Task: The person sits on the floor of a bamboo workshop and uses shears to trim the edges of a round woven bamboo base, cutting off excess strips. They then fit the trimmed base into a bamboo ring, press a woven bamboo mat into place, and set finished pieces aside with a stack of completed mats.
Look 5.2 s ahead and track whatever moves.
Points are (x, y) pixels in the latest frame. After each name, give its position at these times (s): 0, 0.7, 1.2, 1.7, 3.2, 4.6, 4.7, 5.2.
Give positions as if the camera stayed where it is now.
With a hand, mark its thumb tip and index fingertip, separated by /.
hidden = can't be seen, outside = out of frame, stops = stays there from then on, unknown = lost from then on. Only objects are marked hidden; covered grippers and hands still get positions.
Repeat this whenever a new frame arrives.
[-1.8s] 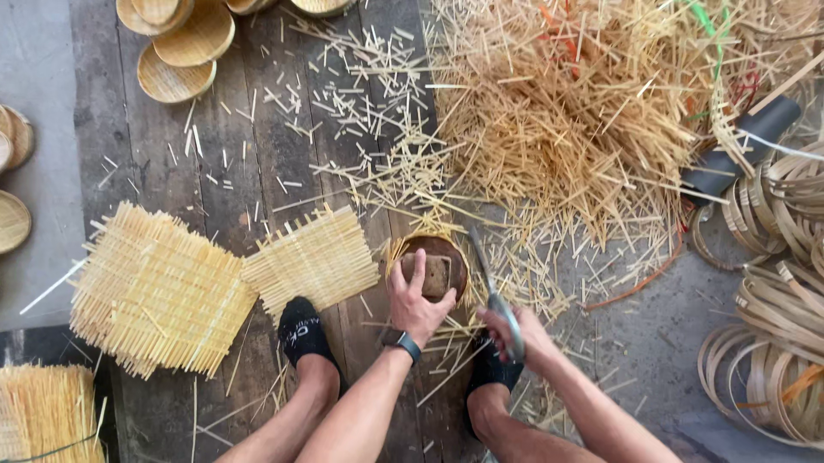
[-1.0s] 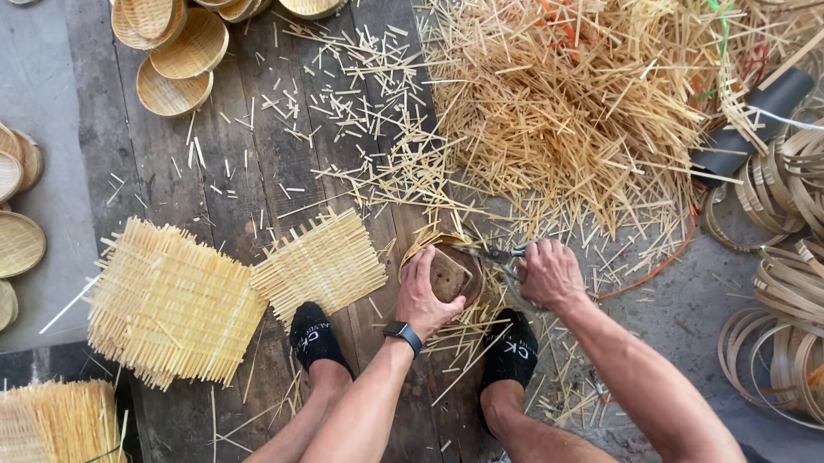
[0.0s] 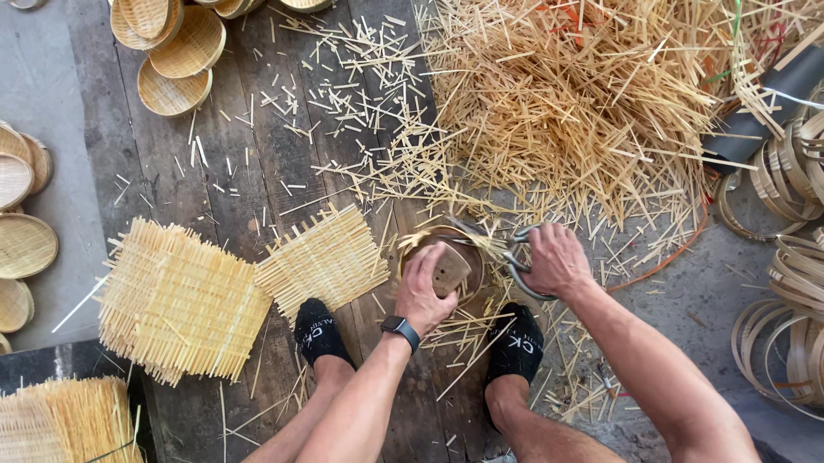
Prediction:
large metal shears: (510, 255) (509, 250) (498, 249) (506, 253) (552, 234) stops
round wooden mold with block handle: (445, 266) (435, 267) (441, 271) (441, 270) (447, 281) (450, 270) (450, 271) (480, 278)
round woven bamboo tray: (442, 262) (432, 264) (438, 267) (441, 267) (447, 279) (451, 273) (452, 274) (459, 253)
left hand: (452, 293)/(440, 244) (458, 288)/(425, 247) (445, 300)/(442, 252) (450, 291)/(429, 241) (429, 238)/(421, 236) (430, 292)/(436, 284) (436, 292)/(441, 288) (449, 261)/(443, 241)
right hand: (526, 261)/(541, 240) (516, 258)/(536, 240) (521, 262)/(537, 240) (529, 259)/(539, 244) (530, 267)/(548, 241) (482, 288)/(478, 294) (479, 287)/(476, 294) (473, 269)/(473, 262)

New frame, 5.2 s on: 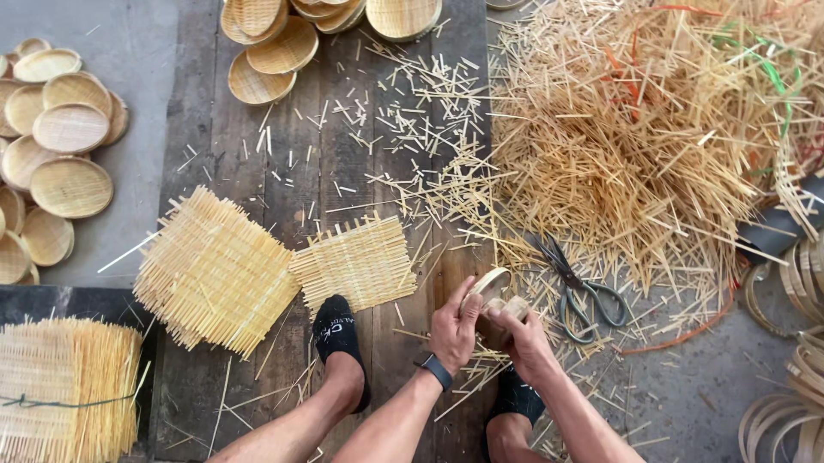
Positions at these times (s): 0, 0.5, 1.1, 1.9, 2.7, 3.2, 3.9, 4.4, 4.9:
round wooden mold with block handle: (502, 322) (501, 324) (529, 323) (465, 308) hidden hidden hidden hidden hidden
round woven bamboo tray: (487, 293) (469, 298) (416, 20) stops
woven bamboo mat piece: (354, 265) (354, 265) (354, 265) (353, 258) (466, 313) (464, 314) (460, 344) (469, 339) (469, 339)
bunch of loose bamboo hoops: (783, 431) (783, 431) (783, 431) (783, 431) (783, 431) (783, 431) (783, 431) (783, 431) outside
left hand: (480, 299)/(475, 279) (460, 274)/(461, 268) (406, 148)/(421, 153) (379, 311)/(359, 251) (440, 326)/(419, 296) (428, 316)/(393, 293) (431, 366)/(432, 356) (433, 377)/(435, 382) (445, 394)/(444, 391)
right hand: (497, 311)/(496, 304) (517, 308)/(509, 304) (557, 316)/(534, 308) (490, 315)/(483, 313) (500, 314)/(504, 301) (497, 312)/(506, 301) (482, 330)/(496, 319) (663, 424)/(726, 434) (663, 448)/(658, 437)

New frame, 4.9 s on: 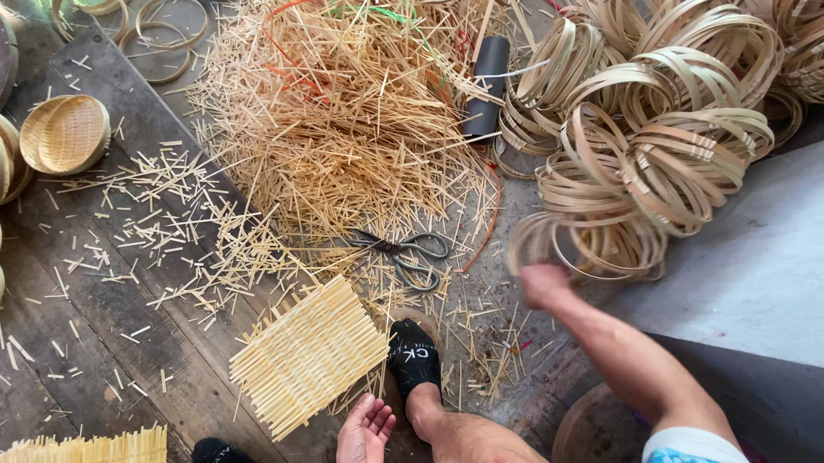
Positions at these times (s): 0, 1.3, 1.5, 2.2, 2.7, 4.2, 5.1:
thin bamboo ring: (541, 244) (333, 277) (308, 279) (329, 385) (239, 320) (313, 321) (314, 322)
bunch of loose bamboo hoops: (573, 247) (485, 246) stops
left hand: (368, 395)/(370, 393) (278, 277)/(292, 261) (289, 296)/(294, 278) (193, 315)/(268, 344) (158, 333)/(205, 319) (268, 333)/(264, 330) (277, 337)/(268, 335)
right hand: (534, 291)/(529, 286) (405, 314)/(387, 298) (333, 312)/(324, 272) (265, 360)/(253, 355) (232, 248)/(244, 267) (338, 283)/(342, 271) (332, 290)/(338, 277)

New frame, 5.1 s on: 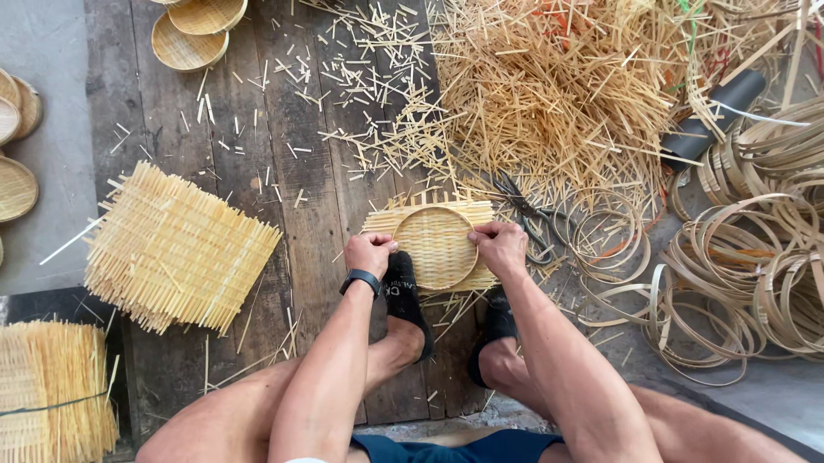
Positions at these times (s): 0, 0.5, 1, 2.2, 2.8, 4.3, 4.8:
large metal shears: (529, 215) (529, 215) (529, 215) (529, 215) (530, 217) (494, 229) (494, 237)
round wooden mold with block handle: hidden hidden hidden (444, 208) (439, 241) stops
woven bamboo mat piece: (433, 244) (437, 241) (447, 230) (440, 213) (438, 232) (446, 221) (450, 226)
left hand: (397, 240)/(390, 234) (409, 224)/(406, 220) (430, 211)/(428, 210) (437, 242)/(444, 226) (462, 260)/(437, 207) (449, 261)/(449, 214) (445, 265)/(451, 220)
right hand: (468, 230)/(477, 223) (459, 243)/(465, 221) (425, 285)/(419, 241) (576, 233)/(582, 235) (540, 248)/(556, 220) (511, 243)/(524, 226) (506, 247)/(520, 235)

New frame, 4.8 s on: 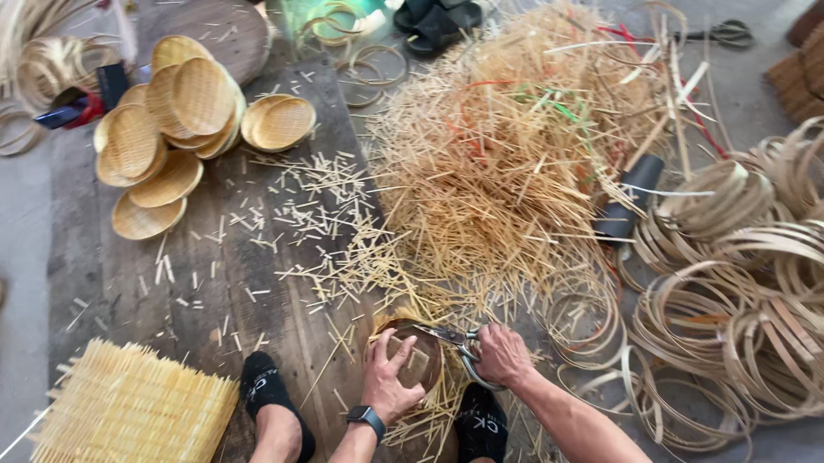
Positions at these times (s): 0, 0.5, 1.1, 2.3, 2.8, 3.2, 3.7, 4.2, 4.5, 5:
large metal shears: (463, 343) (468, 342) (461, 337) (462, 337) (454, 336) (458, 334) (457, 333) (460, 332) (490, 306) (495, 317)
round wooden mold with block handle: (409, 358) (403, 364) (407, 361) (402, 354) (408, 362) (399, 351) (406, 356) (404, 360) (406, 364) (424, 389)
woven bamboo mat piece: (409, 351) (404, 358) (405, 356) (398, 349) (406, 358) (399, 349) (403, 355) (404, 359) (405, 363) (425, 384)
left hand: (417, 387)/(414, 340) (415, 393)/(408, 335) (423, 380)/(400, 329) (428, 374)/(399, 324) (415, 388)/(417, 339) (427, 375)/(390, 329) (419, 376)/(403, 326) (407, 391)/(421, 339) (389, 333)/(372, 323) (410, 344)/(403, 340)
right hand: (477, 351)/(488, 336) (484, 349)/(490, 331) (475, 353)/(488, 327) (476, 348)/(488, 325) (474, 347)/(481, 325) (471, 348)/(482, 320) (476, 342)/(487, 322) (481, 335)/(490, 328) (493, 336)/(519, 318) (443, 353)/(448, 353)

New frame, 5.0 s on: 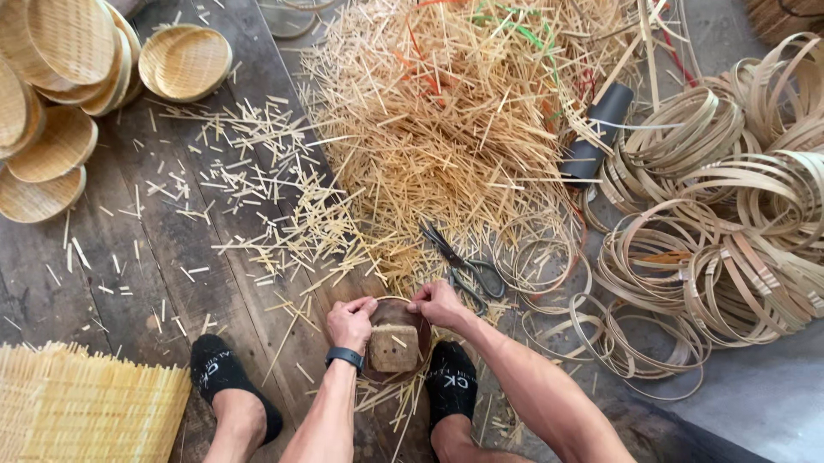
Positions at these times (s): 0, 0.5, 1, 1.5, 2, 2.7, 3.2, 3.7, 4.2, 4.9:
round wooden mold with block handle: (393, 343) (383, 343) (376, 337) (377, 338) (364, 341) (377, 329) (385, 318) (447, 281) (404, 305) (357, 308)
woven bamboo mat piece: (393, 338) (384, 340) (379, 337) (379, 339) (367, 342) (365, 321) (374, 309) (314, 218) outside outside
left hand: (374, 301)/(367, 297) (348, 329)/(339, 326) (344, 344)/(345, 337) (359, 356)/(363, 346) (367, 360)/(368, 352) (349, 339)/(339, 317) (344, 300)/(348, 288) (270, 229)/(274, 235) (366, 285)/(388, 300) (148, 393)/(93, 382)
right hand: (409, 306)/(415, 306) (412, 327)/(415, 324) (407, 323)/(407, 325) (408, 339)/(410, 345) (398, 357)/(394, 353) (368, 348)/(399, 320) (374, 333)/(398, 309) (455, 293)/(449, 274) (420, 309)/(400, 288) (388, 314)/(386, 324)

